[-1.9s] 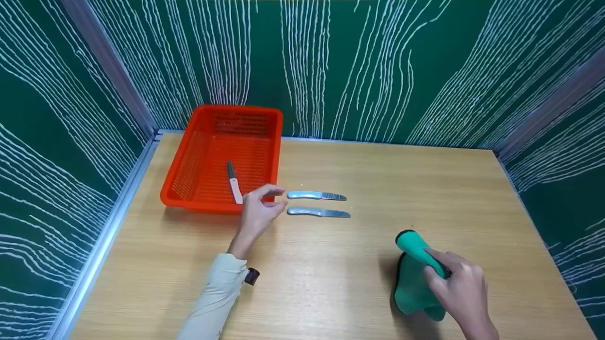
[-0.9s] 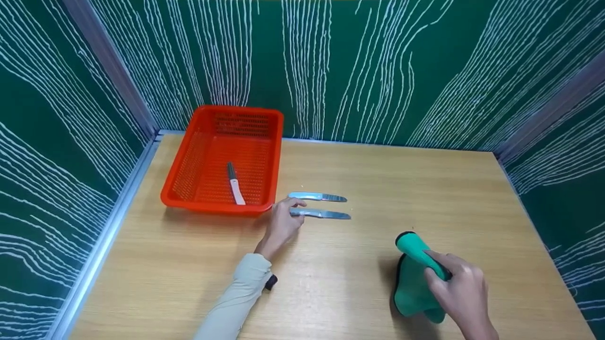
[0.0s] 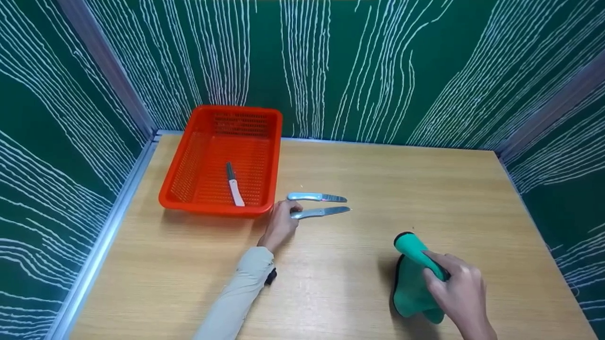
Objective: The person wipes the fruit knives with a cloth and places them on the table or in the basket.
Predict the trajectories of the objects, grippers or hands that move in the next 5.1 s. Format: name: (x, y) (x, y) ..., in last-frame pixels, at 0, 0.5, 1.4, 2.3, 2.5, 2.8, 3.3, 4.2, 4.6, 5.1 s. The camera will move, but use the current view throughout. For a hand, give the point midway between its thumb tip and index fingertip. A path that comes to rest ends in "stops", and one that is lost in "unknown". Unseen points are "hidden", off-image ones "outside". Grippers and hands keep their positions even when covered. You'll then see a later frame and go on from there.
fruit knife with grey-green handle: (319, 212) (318, 214) (323, 221) (335, 237) (339, 241) (343, 247) (345, 250) (334, 250) stops
green cloth with black trim: (416, 277) (417, 277) (419, 277) (411, 263) (404, 261) (393, 260) (385, 246) (381, 262) (391, 262) (377, 262)
left hand: (313, 213) (312, 214) (315, 220) (322, 237) (325, 243) (329, 249) (333, 253) (319, 256) (319, 257) (325, 258)
right hand: (439, 256) (440, 256) (445, 258) (441, 243) (434, 241) (419, 243) (381, 251) (397, 252) (411, 247) (397, 249)

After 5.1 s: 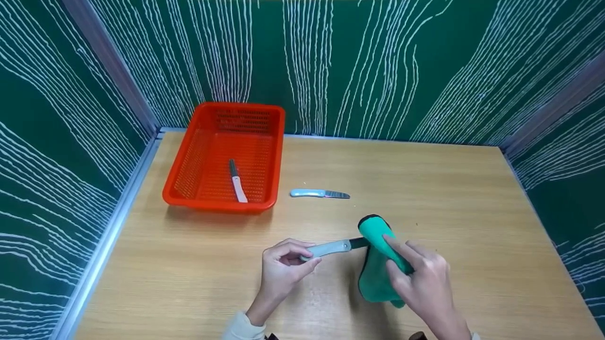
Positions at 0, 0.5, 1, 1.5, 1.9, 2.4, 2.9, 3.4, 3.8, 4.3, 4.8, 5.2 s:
green cloth with black trim: (381, 258) (377, 248) (379, 253) (388, 261) (396, 259) (389, 258) (380, 253) (378, 248) (383, 259) (395, 259) (388, 255) (378, 255)
left hand: (328, 253) (331, 257) (327, 258) (321, 258) (319, 256) (322, 259) (330, 262) (326, 264) (320, 261) (312, 256) (319, 258) (322, 260)
right hand: (401, 245) (377, 255) (386, 253) (406, 248) (420, 244) (413, 245) (387, 253) (381, 255) (401, 247) (419, 243) (415, 241) (392, 248)

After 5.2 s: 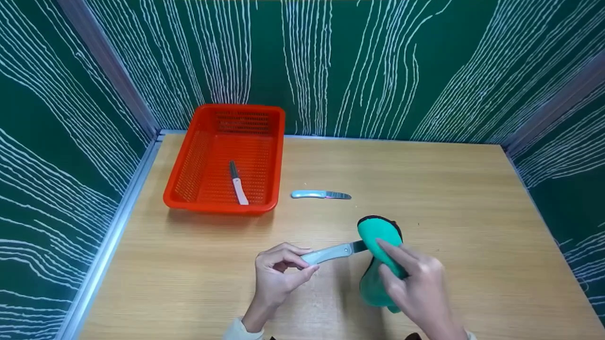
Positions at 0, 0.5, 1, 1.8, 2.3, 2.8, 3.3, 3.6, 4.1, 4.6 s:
fruit knife with grey-green handle: (345, 250) (343, 251) (336, 251) (336, 255) (337, 246) (338, 245) (339, 249) (340, 250) (338, 251) (332, 251)
green cloth with black trim: (380, 258) (376, 247) (382, 258) (392, 262) (391, 258) (377, 255) (373, 246) (373, 245) (375, 255) (381, 261)
left hand: (324, 263) (323, 262) (319, 260) (316, 249) (314, 244) (319, 244) (323, 247) (322, 247) (317, 247) (314, 247)
right hand: (394, 250) (375, 253) (397, 245) (414, 243) (417, 241) (402, 242) (366, 248) (369, 249) (384, 245) (400, 243)

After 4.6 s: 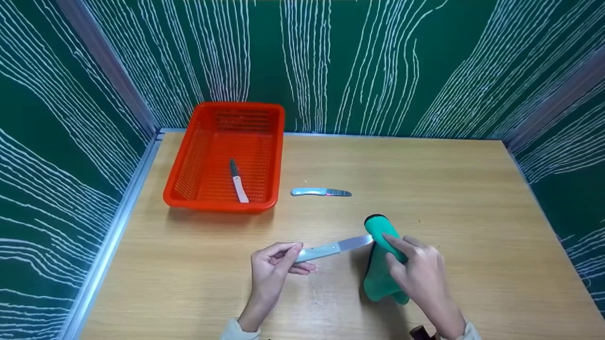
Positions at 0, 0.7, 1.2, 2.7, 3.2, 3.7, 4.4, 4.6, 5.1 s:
green cloth with black trim: (382, 258) (378, 253) (374, 247) (387, 257) (375, 259) (375, 249) (373, 251) (375, 254) (389, 255)
right hand: (401, 240) (402, 240) (373, 247) (408, 239) (398, 242) (371, 252) (387, 242) (394, 239) (411, 238)

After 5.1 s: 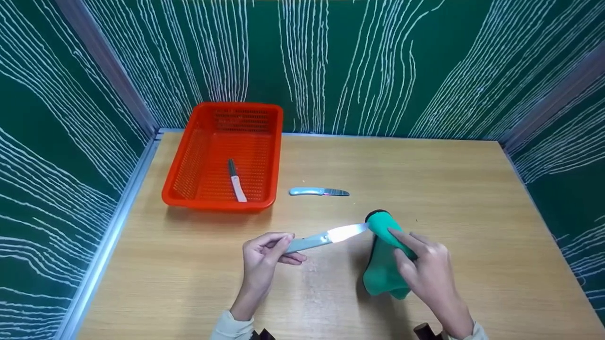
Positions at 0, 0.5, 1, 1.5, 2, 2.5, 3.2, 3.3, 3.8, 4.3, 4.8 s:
fruit knife with grey-green handle: (323, 238) (329, 239) (336, 241) (335, 243) (330, 244) (322, 240) (282, 196) (273, 188) (235, 163) (216, 160) (219, 164)
green cloth with black trim: (386, 253) (380, 247) (369, 241) (366, 238) (369, 246) (377, 255) (383, 260) (383, 261) (385, 262) stops
left hand: (305, 236) (311, 236) (316, 235) (315, 237) (311, 237) (302, 237) (268, 211) (261, 205) (236, 178) (228, 166) (225, 167)
right hand: (408, 236) (405, 232) (373, 240) (368, 246) (380, 242) (394, 239) (400, 241) stops

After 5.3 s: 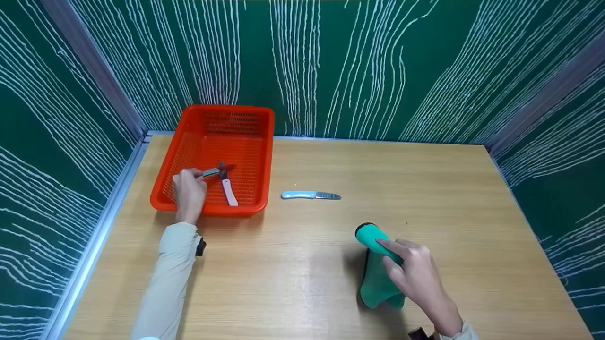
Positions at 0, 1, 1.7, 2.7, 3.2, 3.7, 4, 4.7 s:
left hand: (215, 174) (213, 191) (241, 165) (303, 183) (316, 190) (309, 197) stops

